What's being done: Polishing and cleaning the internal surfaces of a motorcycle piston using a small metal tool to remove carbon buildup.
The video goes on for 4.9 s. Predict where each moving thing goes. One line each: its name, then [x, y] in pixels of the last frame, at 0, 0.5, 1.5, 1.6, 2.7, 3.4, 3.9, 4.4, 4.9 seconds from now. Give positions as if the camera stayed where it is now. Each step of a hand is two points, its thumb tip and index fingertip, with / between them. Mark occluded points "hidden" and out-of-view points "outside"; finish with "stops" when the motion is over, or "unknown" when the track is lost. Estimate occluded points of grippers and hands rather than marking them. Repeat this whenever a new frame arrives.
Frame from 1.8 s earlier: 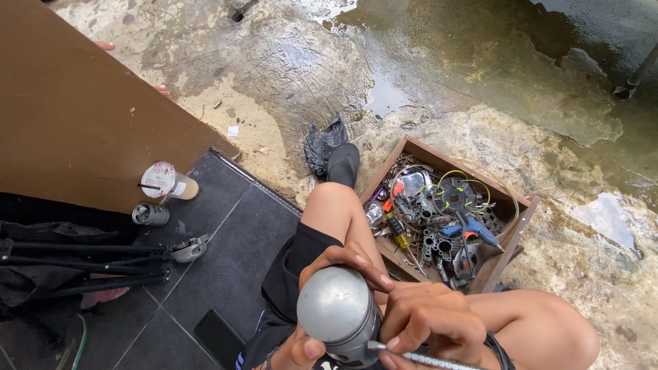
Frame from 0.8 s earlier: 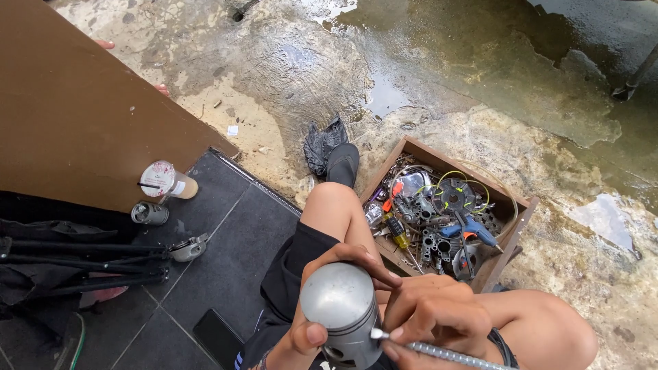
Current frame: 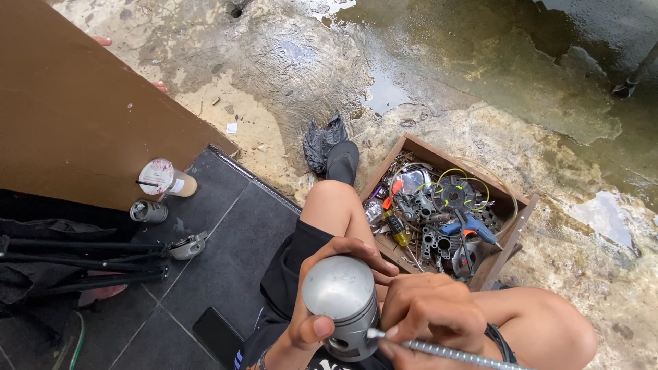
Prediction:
silver motorcycle piston: [342, 306] [344, 306] [343, 293] [343, 295] [345, 307] [345, 307] [345, 310] [353, 295] [379, 255]
ribbed metal scraper rod: [452, 354] [453, 352] [461, 338] [461, 340] [470, 350] [467, 348] [458, 357] [475, 337] [469, 281]
left hand: [331, 319]/[370, 251] [330, 317]/[373, 250] [340, 313]/[342, 232] [340, 316]/[343, 235] [346, 328]/[353, 246] [343, 331]/[351, 248] [344, 334]/[350, 249] [351, 314]/[358, 240] [385, 277]/[381, 217]
right hand: [372, 338]/[398, 341] [374, 330]/[400, 342] [378, 315]/[400, 317] [379, 313]/[400, 316] [382, 334]/[407, 335] [384, 324]/[408, 327] [373, 331]/[404, 345] [392, 313]/[415, 320] [417, 274]/[444, 283]

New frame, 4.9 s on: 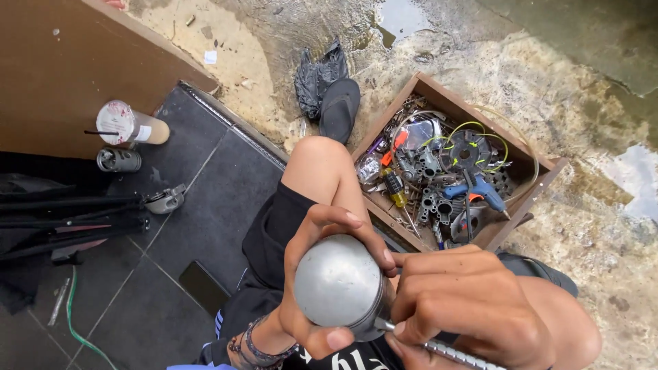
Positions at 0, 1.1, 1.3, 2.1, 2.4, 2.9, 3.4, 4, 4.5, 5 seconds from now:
silver motorcycle piston: [343, 288] [286, 350] [279, 369] outside outside outside outside outside outside outside
ribbed metal scraper rod: [461, 357] outside outside outside outside outside outside outside outside outside
left hand: [343, 331]/[356, 225] outside/[319, 250] outside/[317, 268] outside/[318, 271] outside/[316, 273] outside/[310, 264] outside/[312, 261] outside/[306, 268] outside/[303, 260] outside/[300, 261]
right hand: [387, 338]/[426, 343] outside outside outside outside outside outside outside outside outside

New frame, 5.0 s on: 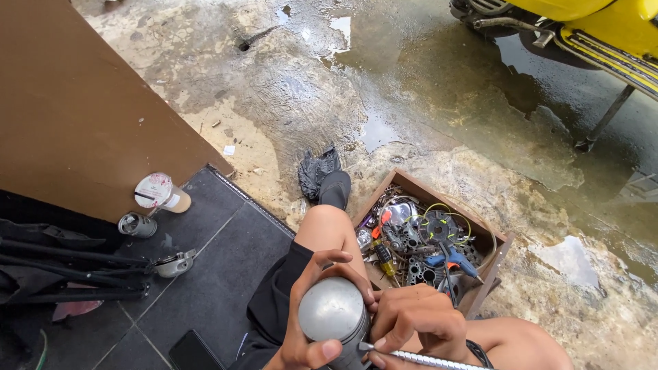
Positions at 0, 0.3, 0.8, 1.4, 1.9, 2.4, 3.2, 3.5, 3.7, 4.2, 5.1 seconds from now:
silver motorcycle piston: [335, 324] [335, 323] [336, 321] [335, 317] [334, 315] [337, 312] [340, 309] [340, 306] [339, 305] [340, 310] [332, 295]
ribbed metal scraper rod: [437, 362] [434, 362] [440, 355] [439, 350] [434, 351] [441, 350] [447, 343] [444, 347] [445, 346] [446, 349] [460, 330]
left hand: [337, 332]/[351, 255] [335, 334]/[350, 254] [338, 329]/[350, 259] [337, 324]/[347, 255] [338, 321]/[346, 253] [339, 322]/[344, 251] [348, 319]/[345, 249] [350, 319]/[343, 249] [350, 318]/[341, 247] [341, 321]/[348, 251] [295, 264]/[351, 249]
right hand: [369, 349]/[387, 351] [365, 349]/[385, 352] [375, 335]/[394, 340] [370, 330]/[391, 335] [366, 339]/[385, 341] [369, 330]/[388, 336] [378, 321]/[394, 326] [373, 328]/[391, 332] [372, 327]/[390, 331] [372, 333]/[387, 338] [391, 303]/[400, 305]

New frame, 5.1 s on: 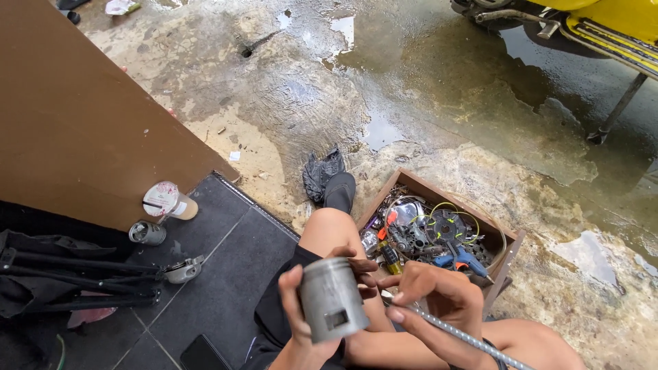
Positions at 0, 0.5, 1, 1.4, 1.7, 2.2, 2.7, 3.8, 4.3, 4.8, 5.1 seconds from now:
silver motorcycle piston: [333, 298] [377, 293] [395, 304] [412, 307] [430, 307] [436, 301] [435, 292] [432, 297] stops
ribbed metal scraper rod: [459, 333] [502, 328] outside outside outside outside [522, 360] [512, 357] [509, 357] [509, 355] [514, 354]
left hand: [295, 269]/[351, 252] [364, 309]/[368, 260] [402, 337]/[379, 270] [426, 349]/[401, 276] [449, 356]/[417, 276] [456, 339]/[426, 281] [450, 327]/[429, 274] [444, 332]/[431, 282] [444, 330]/[426, 283] [439, 332]/[419, 276] [443, 333]/[426, 274]
right hand: [388, 307]/[398, 308] [457, 320]/[441, 297] [442, 354]/[450, 355] [449, 345]/[467, 358] [474, 349]/outside [476, 343]/[504, 363] [474, 334]/[497, 345] [472, 334]/[497, 354] [467, 336]/[486, 350] [463, 331]/[480, 344] [468, 334]/[483, 341]

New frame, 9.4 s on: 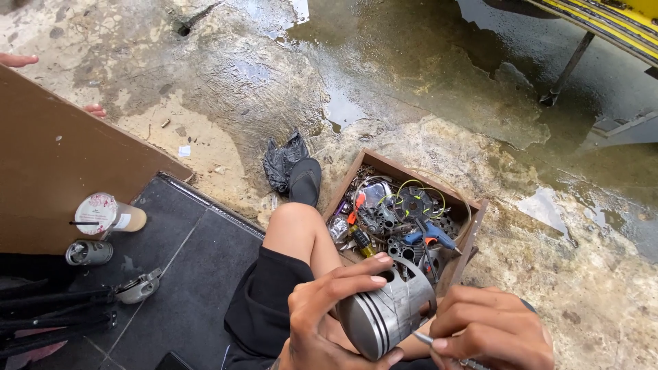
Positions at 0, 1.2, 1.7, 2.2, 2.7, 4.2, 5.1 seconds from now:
ribbed metal scraper rod: [473, 364] [468, 360] [459, 361] [464, 361] [456, 362] [456, 363] [447, 361]
left hand: [406, 346]/[381, 281] [403, 353]/[376, 283] [394, 340]/[369, 278] [401, 351]/[373, 285] [400, 346]/[373, 284] [400, 351]/[377, 286] [398, 345]/[373, 283]
right hand: [421, 340]/[448, 355] [430, 343]/[441, 349] [420, 344]/[441, 350] [422, 347]/[432, 347] [422, 352]/[442, 353] [432, 360]/[439, 352] [437, 362]/[430, 354]

